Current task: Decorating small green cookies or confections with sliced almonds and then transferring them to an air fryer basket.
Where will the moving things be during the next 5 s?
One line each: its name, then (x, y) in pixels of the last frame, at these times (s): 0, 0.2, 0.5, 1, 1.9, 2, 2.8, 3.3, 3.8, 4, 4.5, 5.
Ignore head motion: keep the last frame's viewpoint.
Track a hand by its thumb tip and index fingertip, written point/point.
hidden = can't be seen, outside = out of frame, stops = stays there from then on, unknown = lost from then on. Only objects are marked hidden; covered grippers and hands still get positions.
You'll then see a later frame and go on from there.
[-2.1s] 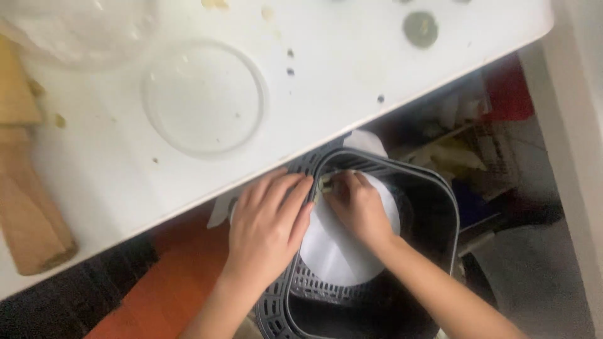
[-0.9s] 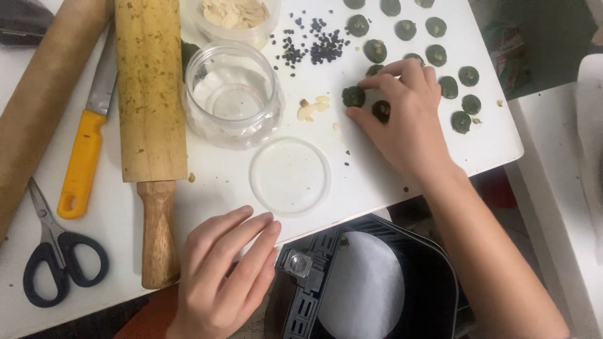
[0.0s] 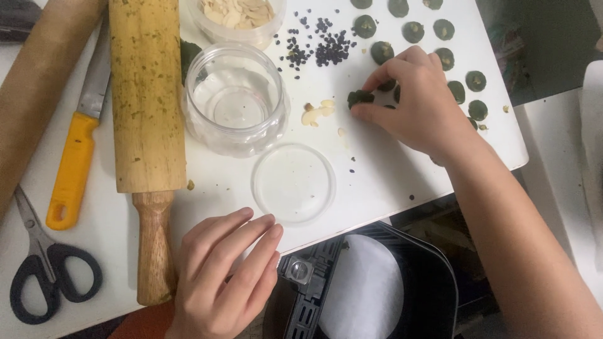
round green cookie: (359, 99) (357, 101) (370, 146) (371, 156) (370, 156) (369, 155) (366, 155) (367, 150) (366, 152) (368, 155) stops
left hand: (275, 251)/(277, 227) (274, 251)/(276, 227) (273, 250)/(276, 228) (271, 252)/(274, 231) (268, 253)/(273, 235) (267, 252)/(272, 235) (266, 252)/(270, 236) (262, 256)/(267, 238) (262, 254)/(268, 237) (262, 255)/(267, 239) (261, 258)/(266, 240) (258, 259)/(263, 243)
right hand: (359, 113)/(371, 91) (364, 107)/(372, 94) (378, 155)/(380, 145) (369, 168)/(380, 146) (368, 169)/(372, 145) (367, 167)/(370, 146) (378, 173)/(374, 157) (369, 165)/(370, 143) (381, 166)/(368, 150) (391, 167)/(375, 155) (363, 169)/(372, 148) (366, 177)/(374, 144)

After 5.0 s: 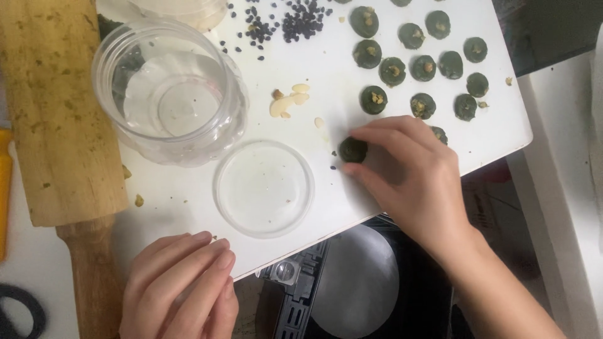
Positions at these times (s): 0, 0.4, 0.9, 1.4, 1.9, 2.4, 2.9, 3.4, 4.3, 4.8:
left hand: (228, 271)/(231, 256) (233, 270)/(235, 255) (236, 275)/(234, 249) (157, 242)/(125, 211) (230, 306)/(227, 292) (244, 251)/(237, 224) (239, 250)/(236, 223) (239, 251)/(233, 223) (287, 15)/(294, 5) (253, 13)/(261, 8)
right hand: (349, 171)/(358, 133) (348, 169)/(349, 137) (328, 104)/(324, 79) (210, 123)/(165, 89) (126, 128)/(230, 138) (435, 169)/(374, 156) (363, 197)/(352, 151) (378, 203)/(368, 167) (413, 297)/(387, 279) (415, 289)/(388, 274)

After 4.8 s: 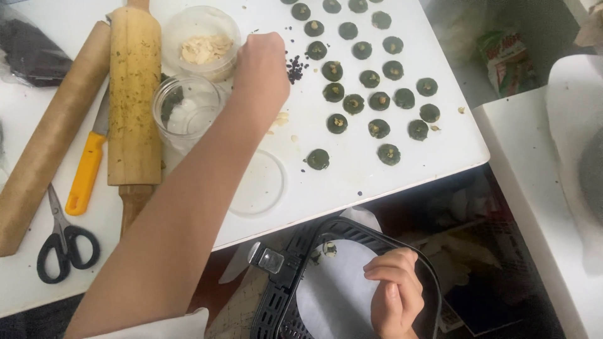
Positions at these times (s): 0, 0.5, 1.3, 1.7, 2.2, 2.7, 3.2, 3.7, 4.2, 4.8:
left hand: (270, 69)/(276, 66) (269, 70)/(273, 65) (289, 84)/(283, 79) (312, 151)/(310, 151) (319, 155)/(314, 153) (319, 154)/(315, 153) (304, 106)/(303, 106) (278, 70)/(277, 64) (276, 69)/(275, 66) (299, 158)/(315, 156)
right hand: (387, 282)/(369, 272) (386, 282)/(366, 271) (389, 280)/(368, 271) (389, 277)/(369, 267) (388, 277)/(368, 268) (395, 278)/(373, 268) (398, 278)/(376, 267) (400, 278)/(377, 268) (400, 277)/(377, 268) (404, 279)/(383, 269)

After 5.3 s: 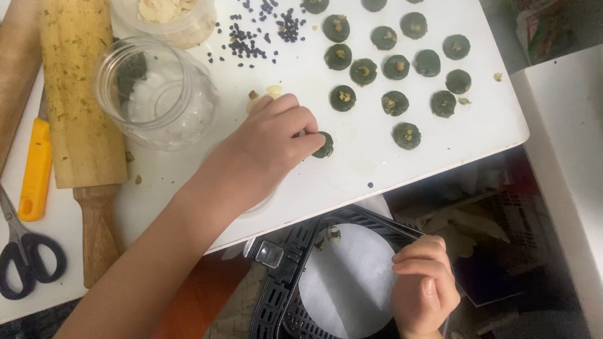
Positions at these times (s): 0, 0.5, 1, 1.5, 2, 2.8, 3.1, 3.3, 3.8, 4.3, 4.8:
pale almond slice: hidden hidden hidden hidden hidden (316, 98) (324, 108) (341, 117) (347, 132) (345, 146) (341, 142)
left hand: (293, 150)/(320, 143) (295, 143)/(313, 136) (304, 142)/(314, 135) (254, 111)/(262, 112) (250, 99)/(252, 107) (317, 111)/(316, 99) (318, 110)/(321, 97) (302, 110)/(310, 89) (294, 133)/(304, 106) (297, 151)/(304, 117) (295, 148)/(298, 112)
right hand: (424, 278)/(397, 266) (419, 273)/(394, 263) (420, 274)/(397, 262) (401, 270)/(405, 257) (417, 273)/(409, 259) (365, 154)/(365, 134) (329, 122)/(336, 109) (348, 124)/(353, 112) (359, 139)/(357, 124) (371, 158)/(353, 143) (371, 154)/(347, 137)

